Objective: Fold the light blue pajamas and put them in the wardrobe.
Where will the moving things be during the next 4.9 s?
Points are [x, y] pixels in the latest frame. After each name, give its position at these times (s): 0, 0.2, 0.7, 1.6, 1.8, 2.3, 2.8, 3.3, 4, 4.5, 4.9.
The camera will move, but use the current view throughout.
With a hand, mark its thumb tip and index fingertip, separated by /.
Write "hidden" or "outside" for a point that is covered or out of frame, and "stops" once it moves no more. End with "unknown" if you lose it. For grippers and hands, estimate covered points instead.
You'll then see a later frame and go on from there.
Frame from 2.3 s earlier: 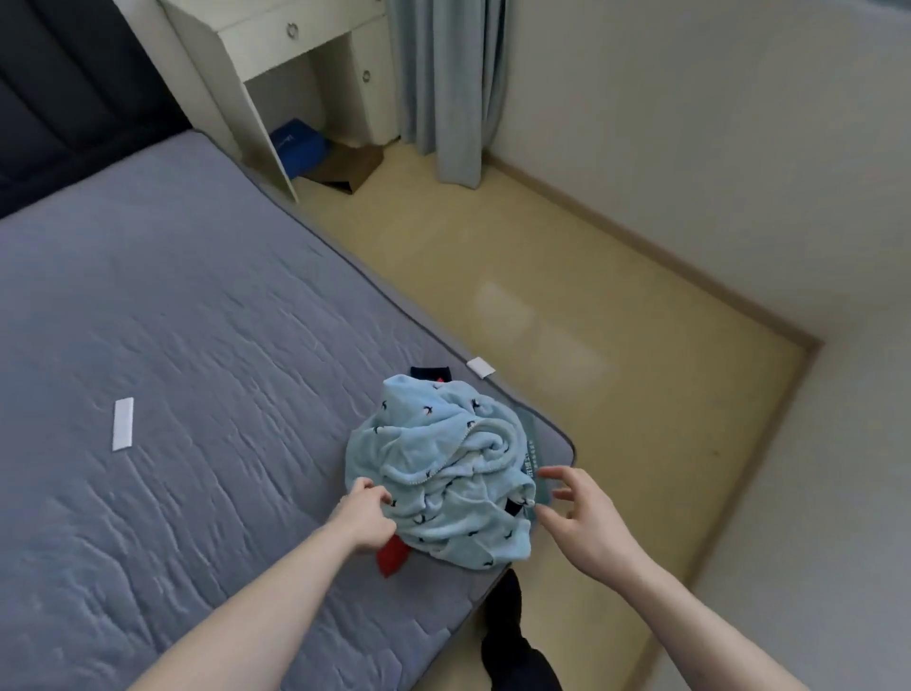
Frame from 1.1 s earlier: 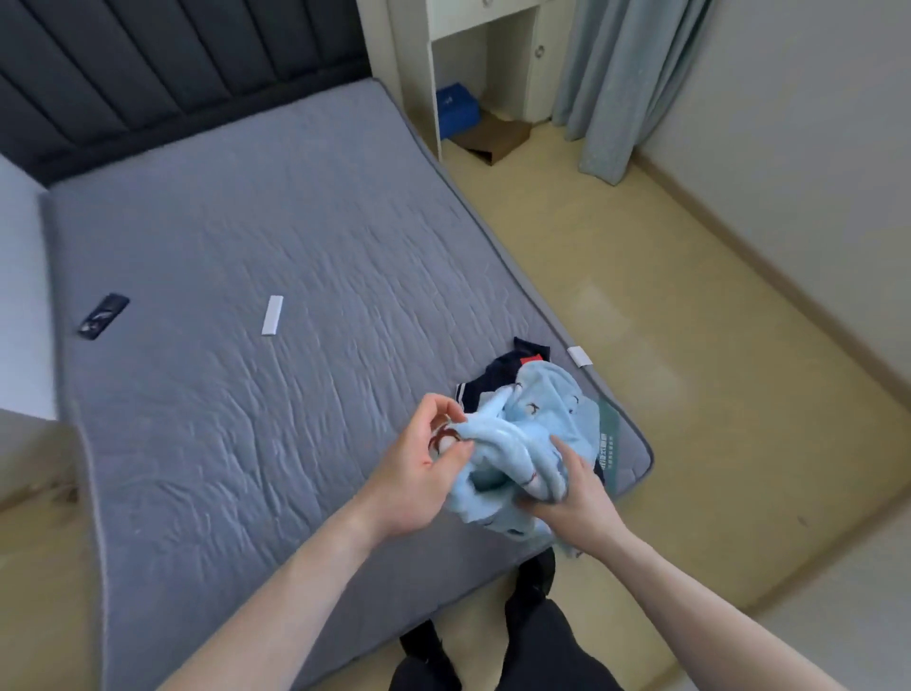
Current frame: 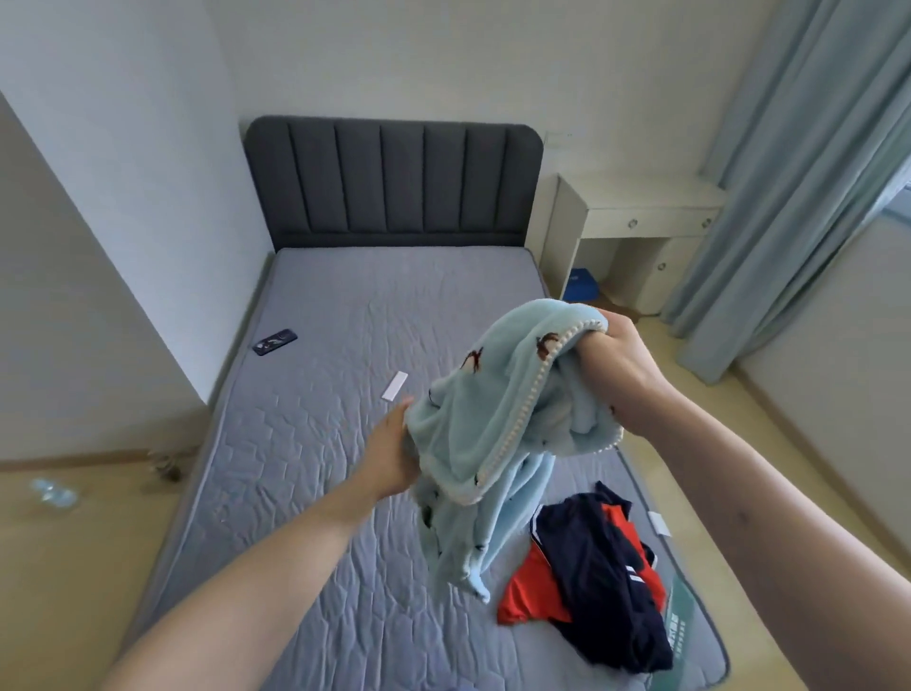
light blue patterned pajama top: [498, 427] [511, 447] [487, 442] [360, 477] [338, 482] [326, 499] [338, 495] [325, 329] [362, 495] [382, 548] [388, 545]
left hand: [423, 451]/[421, 421] [405, 436]/[406, 449] [401, 518]/[384, 509] [258, 562]/[284, 555] [261, 549]/[277, 537] [293, 593]/[292, 481] [227, 426]/[248, 417] [182, 211]/[199, 200] [286, 598]/[301, 585] [321, 629]/[322, 627] [337, 528]/[312, 531]
right hand: [573, 338]/[538, 330] [601, 327]/[571, 331] [576, 350]/[554, 358] [418, 403]/[393, 398] [391, 400]/[368, 396] [359, 415]/[335, 414] [423, 419]/[404, 419] [426, 224]/[401, 218] [414, 547]/[392, 540] [433, 628]/[435, 617] [443, 512]/[467, 509]

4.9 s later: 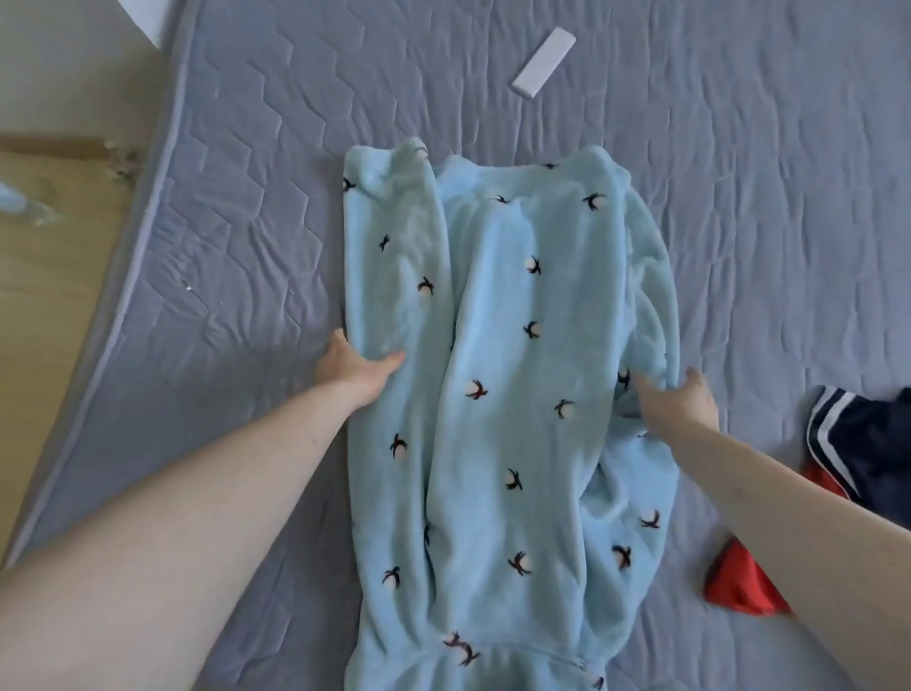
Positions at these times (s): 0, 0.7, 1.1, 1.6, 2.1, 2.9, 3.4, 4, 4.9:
light blue patterned pajama top: [505, 413] [503, 407] [589, 405] [614, 367] [594, 394] [576, 402] [574, 399] [550, 406] [564, 374]
left hand: [401, 352]/[354, 343] [308, 321]/[293, 323] [622, 280]/[618, 261] [636, 402]/[641, 371] [489, 592]/[492, 551] [530, 578]/[481, 533] [533, 545]/[502, 528] [468, 539]/[425, 509] [555, 202]/[560, 189]
right hand: [636, 372]/[682, 371] [673, 451]/[684, 459] [710, 415]/[717, 428] [746, 411]/[761, 402] [749, 371]/[735, 346] [594, 527]/[601, 540] [598, 533]/[622, 543] [600, 520]/[615, 518] [691, 305]/[717, 312]

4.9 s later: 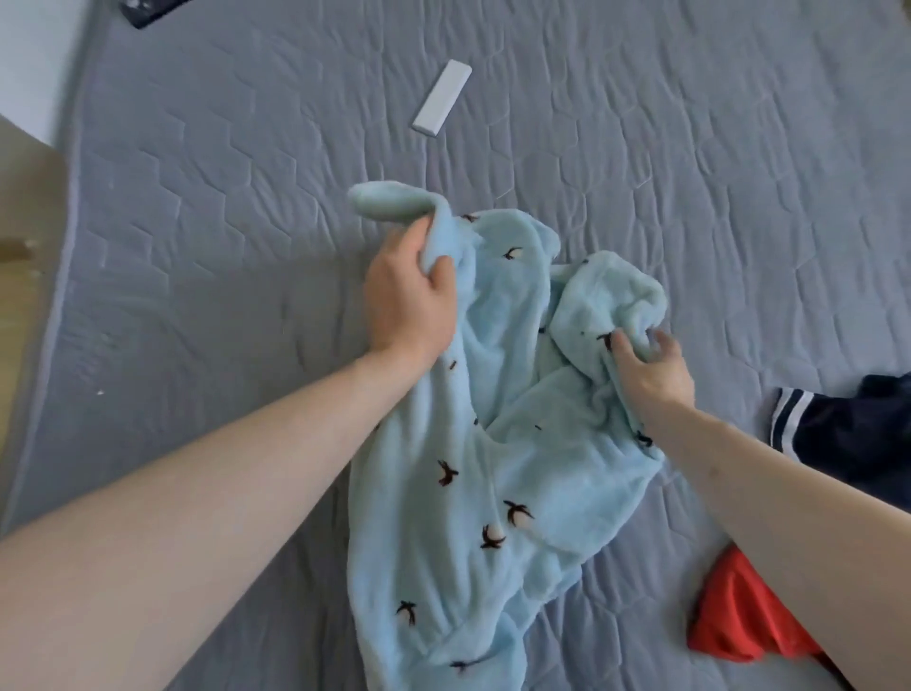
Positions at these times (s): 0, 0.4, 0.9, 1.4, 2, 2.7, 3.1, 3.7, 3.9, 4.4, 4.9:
light blue patterned pajama top: [484, 435] [499, 444] [504, 453] [507, 434] [475, 456] [468, 449] [464, 435] [468, 470] [455, 481] [454, 489] [456, 500]
left hand: [432, 259]/[440, 242] [528, 317]/[516, 273] [458, 364]/[460, 366] [529, 543]/[526, 456] [453, 416]/[426, 406] [426, 331]/[411, 349] [465, 254]/[452, 251] [459, 493]/[456, 472] [431, 482]/[427, 471] [439, 558]/[421, 539] [407, 576]/[403, 575]
right hand: [616, 331]/[651, 329] [592, 354]/[593, 346] [649, 381]/[651, 365] [593, 374]/[543, 338] [517, 363]/[522, 366] [506, 363]/[540, 344] [500, 381]/[493, 367] [475, 538]/[507, 519] [489, 538]/[475, 532] [480, 533]/[489, 547] [470, 582]/[493, 576]

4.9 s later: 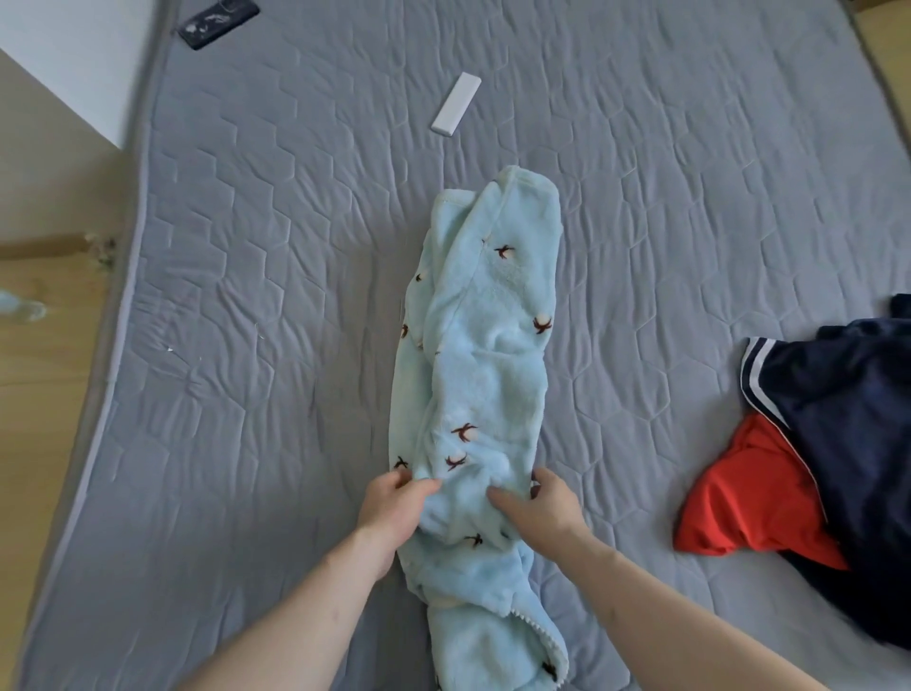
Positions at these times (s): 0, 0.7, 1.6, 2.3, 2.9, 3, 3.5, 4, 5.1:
light blue patterned pajama top: [477, 420] [489, 424] [485, 391] [479, 398] [481, 404] [483, 403] [475, 416] [466, 414] [466, 459]
left hand: [438, 481]/[434, 483] [442, 494]/[446, 490] [437, 322]/[435, 348] [446, 374]/[426, 384] [486, 601]/[460, 584] [461, 615]/[458, 601] [416, 425]/[401, 414] [442, 347]/[451, 337] [419, 648]/[422, 634]
right hand: [490, 482]/[508, 482] [533, 503]/[535, 515] [519, 382]/[545, 365] [508, 441]/[519, 447] [504, 580]/[528, 584] [502, 615]/[512, 616] [572, 456]/[586, 439] [506, 398]/[497, 395] [468, 584]/[511, 577]

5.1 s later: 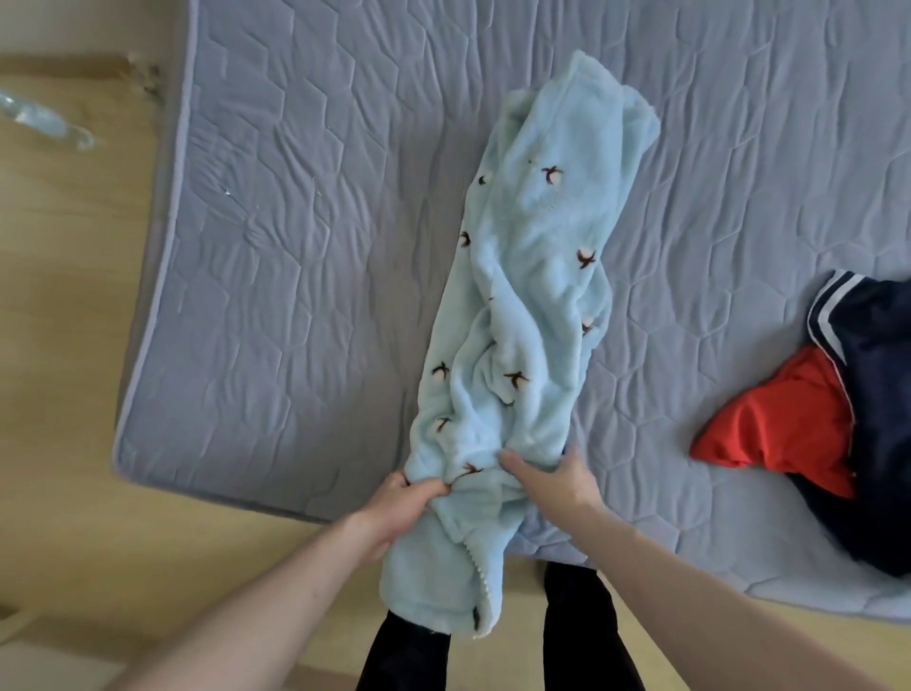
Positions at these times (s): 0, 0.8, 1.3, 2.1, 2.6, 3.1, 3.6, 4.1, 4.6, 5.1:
light blue patterned pajama top: [515, 342] [496, 337] [595, 186] [564, 199] [555, 215] [558, 263] [550, 280] [556, 275] [527, 296] [507, 307]
left hand: [453, 488]/[453, 481] [424, 377]/[410, 335] [569, 36]/[587, 51] [549, 100]/[527, 120] [577, 93]/[515, 99] [546, 178]/[541, 203] [559, 188]/[530, 181] [542, 216]/[531, 246] [512, 231]/[506, 268] [479, 291]/[473, 296]
right hand: [502, 447]/[538, 450] [505, 319]/[478, 306] [589, 242]/[587, 246] [653, 153]/[640, 163] [604, 92]/[643, 104] [587, 190]/[571, 214] [579, 198]/[570, 198] [641, 278]/[664, 299] [595, 255]/[651, 249] [547, 292]/[548, 286]

